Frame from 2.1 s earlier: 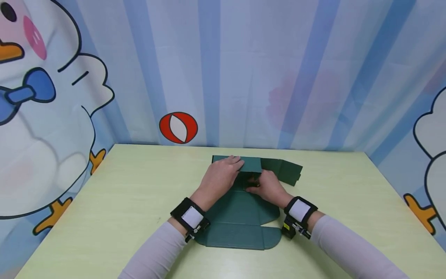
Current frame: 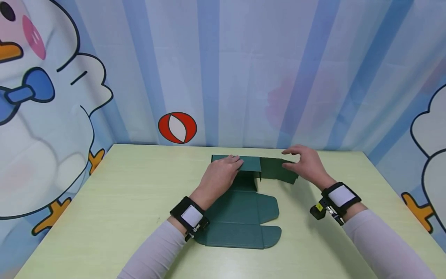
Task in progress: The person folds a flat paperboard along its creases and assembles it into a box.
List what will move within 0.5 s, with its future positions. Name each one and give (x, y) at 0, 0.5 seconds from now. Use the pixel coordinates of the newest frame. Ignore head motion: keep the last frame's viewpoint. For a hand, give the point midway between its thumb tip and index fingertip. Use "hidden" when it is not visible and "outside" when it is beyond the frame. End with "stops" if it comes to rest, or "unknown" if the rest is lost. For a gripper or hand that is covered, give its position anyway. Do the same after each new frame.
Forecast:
right hand: (278, 158) (278, 168)

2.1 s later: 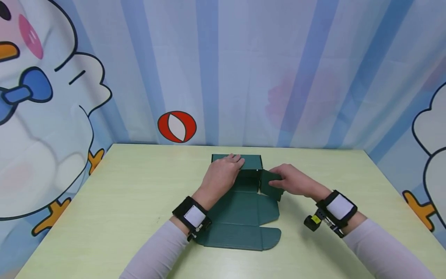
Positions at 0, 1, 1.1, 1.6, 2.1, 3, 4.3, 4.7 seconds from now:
right hand: (263, 180) (255, 186) (257, 186) (253, 180) (249, 172) (252, 168) (256, 164) (257, 163)

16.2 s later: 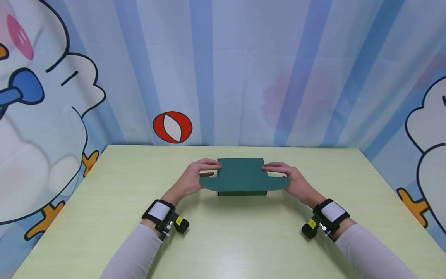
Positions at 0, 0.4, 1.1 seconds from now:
right hand: (263, 173) (270, 177) (274, 178)

